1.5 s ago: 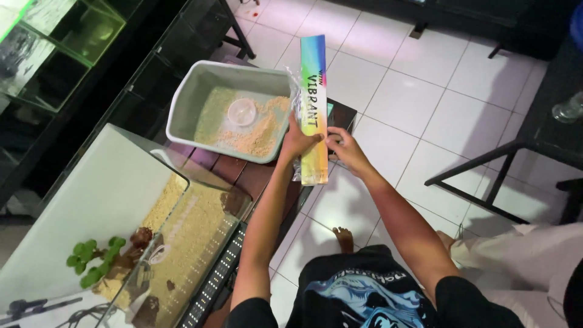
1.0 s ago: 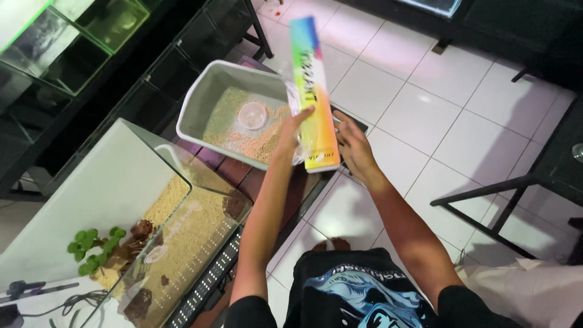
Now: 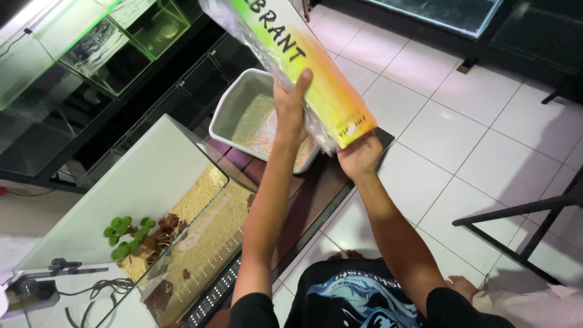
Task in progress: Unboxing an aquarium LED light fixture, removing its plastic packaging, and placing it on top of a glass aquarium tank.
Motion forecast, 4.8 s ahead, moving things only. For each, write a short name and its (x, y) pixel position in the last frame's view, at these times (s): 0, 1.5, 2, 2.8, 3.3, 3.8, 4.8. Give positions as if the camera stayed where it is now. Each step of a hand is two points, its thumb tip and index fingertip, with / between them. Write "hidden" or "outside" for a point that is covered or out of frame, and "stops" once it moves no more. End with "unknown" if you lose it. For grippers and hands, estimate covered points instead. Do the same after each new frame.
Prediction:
colorful VIBRANT box: (287, 50) (341, 83) (330, 78) (178, 180) outside outside (328, 114)
clear plastic wrapping: (264, 62) (318, 104) (307, 96) (186, 228) outside outside (277, 135)
left hand: (318, 61)/(284, 57) (339, 82)/(350, 85) (332, 87)/(339, 93) (142, 302)/(133, 245) outside outside (324, 142)/(291, 123)
right hand: (363, 128)/(358, 115) (333, 133)/(387, 77) (338, 137)/(382, 92) (221, 260)/(221, 218) outside outside (365, 176)/(393, 147)

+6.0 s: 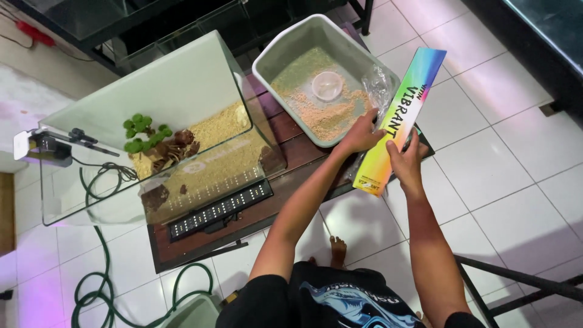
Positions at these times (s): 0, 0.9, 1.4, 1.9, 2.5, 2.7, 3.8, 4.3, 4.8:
colorful VIBRANT box: (401, 120) (392, 134) (359, 192) stops
clear plastic wrapping: (377, 96) (352, 127) (338, 186) stops
black LED light bar with cord: (220, 210) (220, 210) (216, 223) (211, 223) (201, 230) (203, 233) (210, 218) (206, 218) (173, 215)
left hand: (389, 132)/(381, 109) (303, 166)/(303, 153) (183, 237)/(181, 233) (152, 249)/(155, 246) (143, 257)/(141, 246) (154, 267)/(142, 254) (191, 244)/(179, 246) (195, 251)/(184, 243) (156, 252)/(144, 249)
right hand: (386, 141)/(413, 129) (326, 153)/(332, 139) (248, 205)/(258, 191) (249, 205)/(259, 190) (239, 203)/(249, 195) (247, 201)/(248, 198) (251, 194)/(250, 191) (250, 189)/(250, 186) (229, 180)/(230, 176)

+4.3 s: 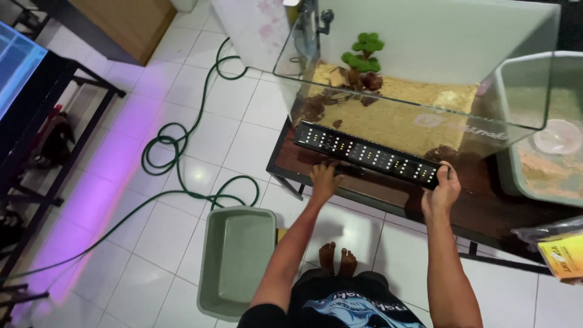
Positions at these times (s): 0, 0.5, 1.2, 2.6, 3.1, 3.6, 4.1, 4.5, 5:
black LED light bar with cord: (368, 156) (381, 138) (417, 88) (409, 80) (422, 101) (396, 94) (389, 75) (376, 51) (396, 15)
left hand: (343, 175)/(336, 161) (331, 151)/(318, 141) (259, 106)/(261, 111) (214, 98)/(252, 105) (241, 105)/(258, 110) (264, 105)/(278, 123) (263, 59)/(290, 66) (250, 36)/(244, 20) outside
right hand: (445, 164)/(443, 162) (481, 145)/(478, 142) (574, 75)/(575, 74) (564, 64)/(559, 63) (574, 76)/(579, 74) (522, 82)/(525, 78) (538, 66)/(542, 61) (544, 54)/(561, 24) outside

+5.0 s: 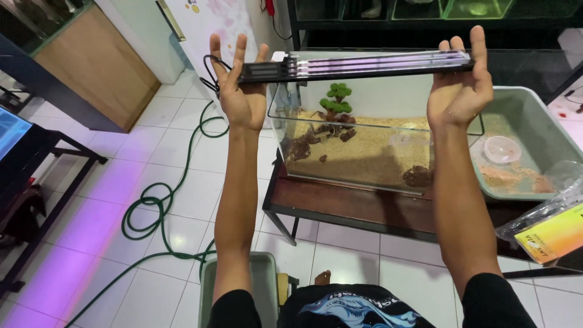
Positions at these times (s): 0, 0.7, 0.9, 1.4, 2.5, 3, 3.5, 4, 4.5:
black LED light bar with cord: (355, 67) (417, 72) (416, 76) (397, 63) (379, 53) (367, 65) (354, 90) (342, 87) (342, 84)
left hand: (240, 59)/(213, 38) (283, 64)/(257, 44) (294, 63)/(274, 44) (312, 49)/(309, 44) (307, 51)/(307, 43) (314, 84)/(298, 70) (344, 140)/(316, 129) (321, 127)/(295, 114) (311, 120)/(288, 105)
right hand: (481, 62)/(478, 31) (556, 83)/(572, 40) (539, 86)/(549, 53) (487, 67)/(500, 46) (436, 67)/(451, 34) (432, 60)/(420, 36) (396, 50)/(370, 34) (390, 56)/(368, 40) (401, 61)/(380, 40)

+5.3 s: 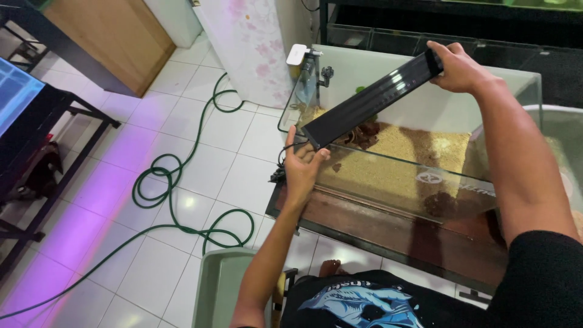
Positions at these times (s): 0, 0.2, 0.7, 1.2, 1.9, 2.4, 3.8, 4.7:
black LED light bar with cord: (372, 98) (373, 98) (378, 95) (384, 91) (386, 104) stops
left hand: (325, 149)/(291, 126) (321, 145)/(298, 135) (323, 162)/(319, 155) (209, 130)/(143, 89) (332, 179)/(331, 168) outside (498, 293)/(493, 266) (335, 154)/(327, 126)
right hand: (430, 82)/(429, 40) (428, 81)/(428, 44) (434, 82)/(435, 37) (449, 79)/(438, 34) (470, 152)/(483, 136) outside outside (482, 170)/(496, 157)

